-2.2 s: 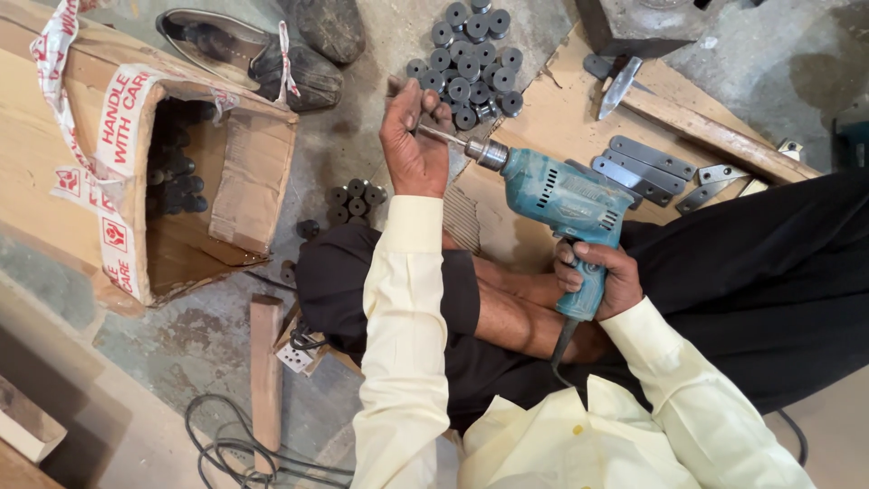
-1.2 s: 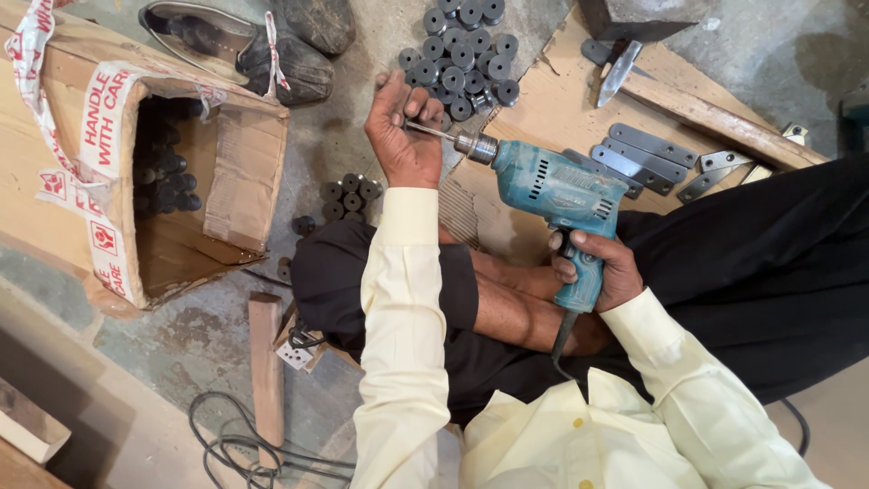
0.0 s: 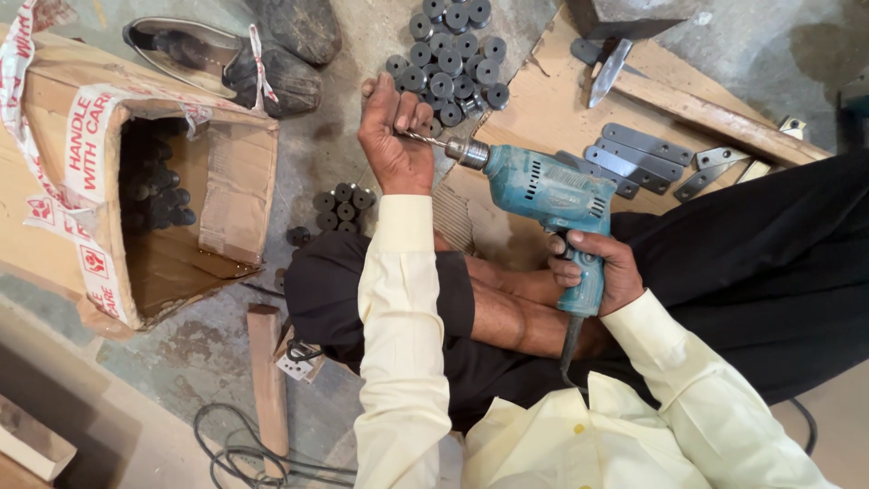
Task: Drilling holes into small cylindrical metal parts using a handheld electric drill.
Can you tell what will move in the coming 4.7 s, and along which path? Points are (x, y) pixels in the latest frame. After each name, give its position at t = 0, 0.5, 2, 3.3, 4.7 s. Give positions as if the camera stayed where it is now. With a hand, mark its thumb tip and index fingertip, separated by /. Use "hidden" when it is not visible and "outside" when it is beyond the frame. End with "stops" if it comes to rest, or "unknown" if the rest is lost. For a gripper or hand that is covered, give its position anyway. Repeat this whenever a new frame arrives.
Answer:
small cylindrical metal part: (394, 126) (393, 131) (407, 138) (419, 138) (435, 137)
left hand: (380, 81)/(371, 91) (384, 87)/(369, 103) (402, 98)/(384, 111) (419, 98)/(401, 105) (439, 97)/(421, 107)

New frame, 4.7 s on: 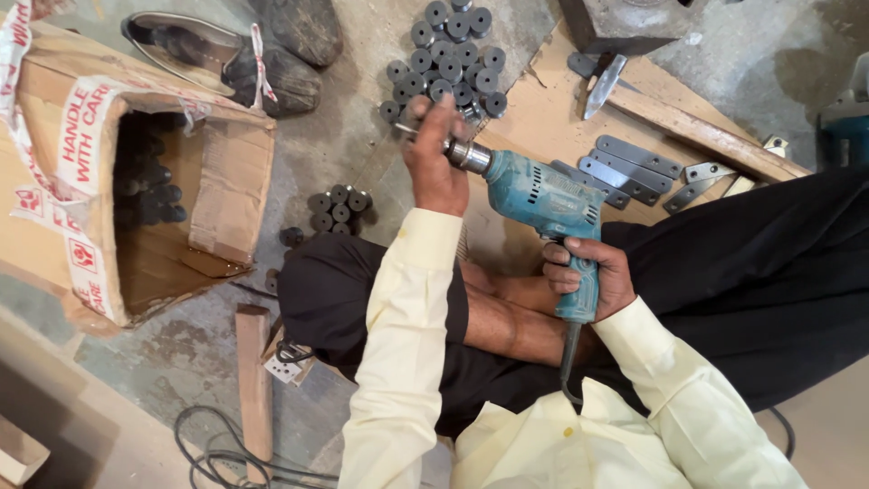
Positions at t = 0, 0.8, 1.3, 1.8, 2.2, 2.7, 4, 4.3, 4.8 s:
teal electric drill: (545, 200) (546, 200) (545, 200) (572, 185) (578, 192) (568, 203) (555, 196) stops
small cylindrical metal part: (440, 141) (408, 133) (442, 143) (332, 20) (387, 44) stops
small cylindrical metal part: hidden hidden hidden hidden hidden hidden (370, 120) (391, 117) (406, 125)
left hand: (444, 103)/(426, 113) (406, 91)/(393, 104) (448, 107)/(432, 117) (353, 18)/(348, 0) (392, 58)/(385, 29) (219, 185)/(207, 183) (346, 91)/(354, 90) (363, 85)/(374, 96) (389, 85)/(385, 90)
right hand: (577, 245)/(551, 237) (578, 243)/(553, 238) (576, 242)/(552, 236) (598, 237)/(581, 238) (608, 244)/(591, 246) (599, 257)/(564, 236) (583, 250)/(564, 243) (578, 250)/(555, 238) (576, 247)/(553, 236)

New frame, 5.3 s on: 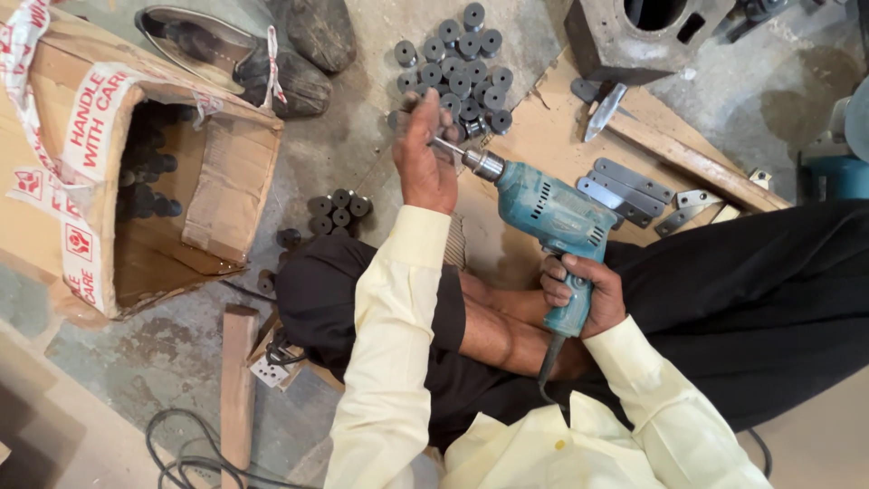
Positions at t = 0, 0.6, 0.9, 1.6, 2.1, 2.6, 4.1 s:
small cylindrical metal part: (426, 134) (447, 139) (458, 142) (460, 145) (428, 137) (338, 94) hidden
left hand: (434, 102)/(421, 101) (453, 104)/(444, 95) (466, 110)/(455, 97) (462, 110)/(452, 89) (440, 106)/(427, 86) (350, 74)/(335, 57) (181, 170)/(153, 197)
right hand: (573, 260)/(551, 247) (573, 258)/(556, 255) (572, 257)/(553, 253) (575, 255)/(560, 260) (575, 260)/(557, 259) (579, 264)/(560, 263) (588, 263)/(573, 260)

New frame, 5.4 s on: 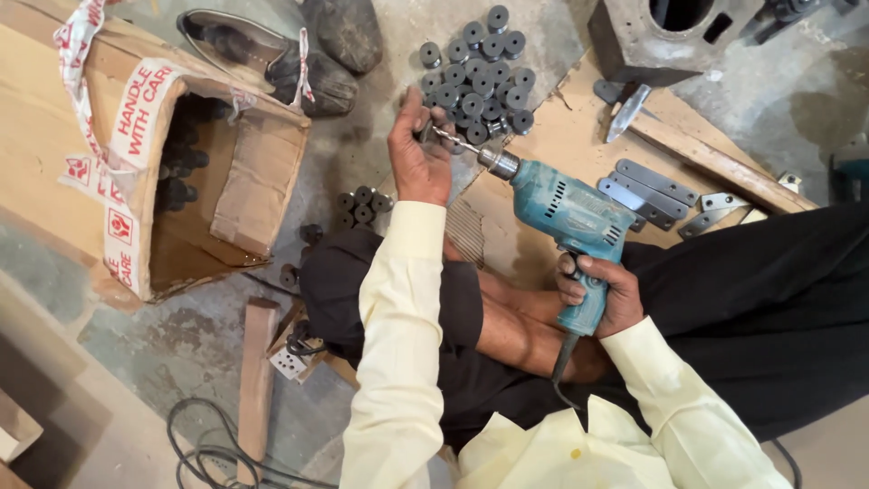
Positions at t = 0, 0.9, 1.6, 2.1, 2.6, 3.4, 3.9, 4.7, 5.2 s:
small cylindrical metal part: (426, 129) (463, 152) (466, 152) (449, 153) (463, 155) (452, 149) (379, 129) hidden hidden
left hand: (409, 93)/(410, 106) (470, 122)/(461, 117) (468, 124)/(462, 110) (454, 124)/(441, 106) (471, 129)/(465, 116) (461, 119)/(453, 103) (357, 110)/(347, 89) (410, 127)/(404, 86) (255, 186)/(229, 182)
right hand: (588, 261)/(566, 251) (585, 258)/(569, 257) (584, 260)/(569, 258) (585, 262)/(572, 258) (584, 263)/(568, 261) (588, 260)/(570, 256) (589, 264)/(564, 255) (605, 261)/(587, 251) (610, 258)/(594, 259)

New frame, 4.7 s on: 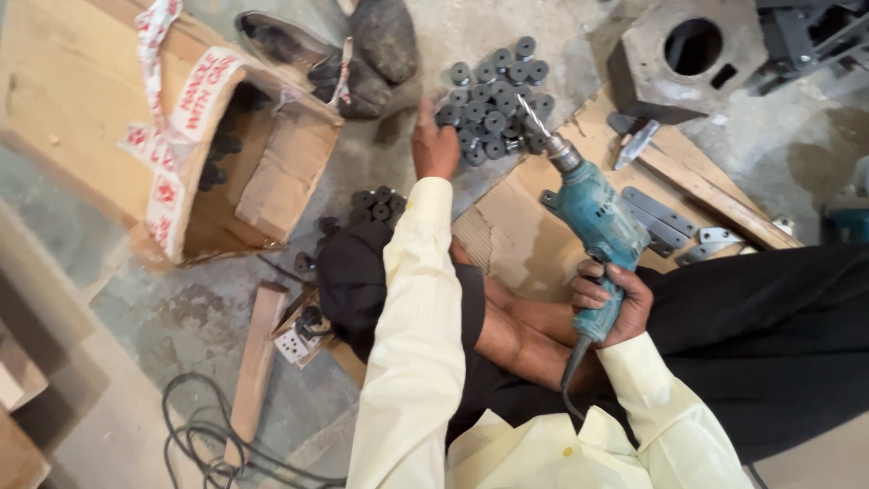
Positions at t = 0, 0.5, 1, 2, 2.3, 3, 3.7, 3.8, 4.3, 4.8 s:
small cylindrical metal part: hidden hidden hidden (461, 131) (467, 132) (489, 139) (493, 143) (504, 150) (500, 144) (505, 150)
left hand: (440, 131)/(440, 92) (289, 168)/(264, 162) (247, 152)/(217, 166) (435, 99)/(446, 107) (455, 92)/(455, 117) (495, 106)/(489, 102) (502, 109)/(498, 94) (509, 117)/(504, 100) (506, 108)/(500, 88) (508, 115)/(503, 95)
right hand: (615, 272)/(598, 262) (620, 271)/(604, 270) (615, 274)/(595, 266) (601, 264)/(580, 255) stops

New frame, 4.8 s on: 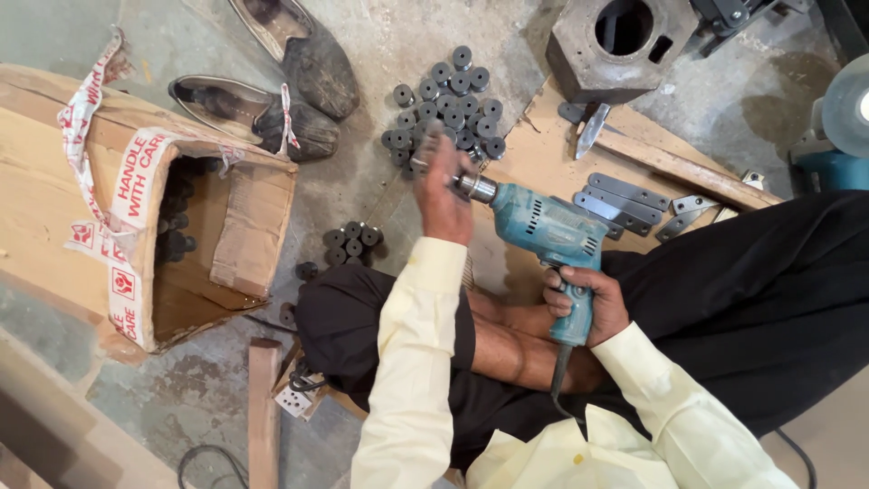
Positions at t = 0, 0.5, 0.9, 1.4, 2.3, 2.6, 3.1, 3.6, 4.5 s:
teal electric drill: (547, 228) (547, 229) (546, 231) (551, 232) (579, 220) (569, 231) (560, 225) (555, 229) (549, 230)
small cylindrical metal part: (449, 178) (448, 176) (436, 177) (400, 154) hidden hidden hidden hidden hidden
small cylindrical metal part: hidden hidden hidden hidden hidden hidden hidden (238, 270) (411, 162)
left hand: (444, 144)/(437, 123) (448, 142)/(442, 128) (433, 143)/(420, 122) (371, 127)/(383, 142) (345, 155)/(344, 130) (220, 226)/(198, 234) (202, 228)/(198, 244) (219, 259)/(203, 236) (380, 135)/(391, 143)
right hand: (571, 271)/(550, 263) (568, 271)/(549, 263) (572, 273)/(550, 267) (576, 276)/(552, 266) (607, 273)/(589, 271) (597, 281)/(578, 279) (587, 274)/(573, 276) (581, 280)/(561, 272) (571, 277)/(549, 265)

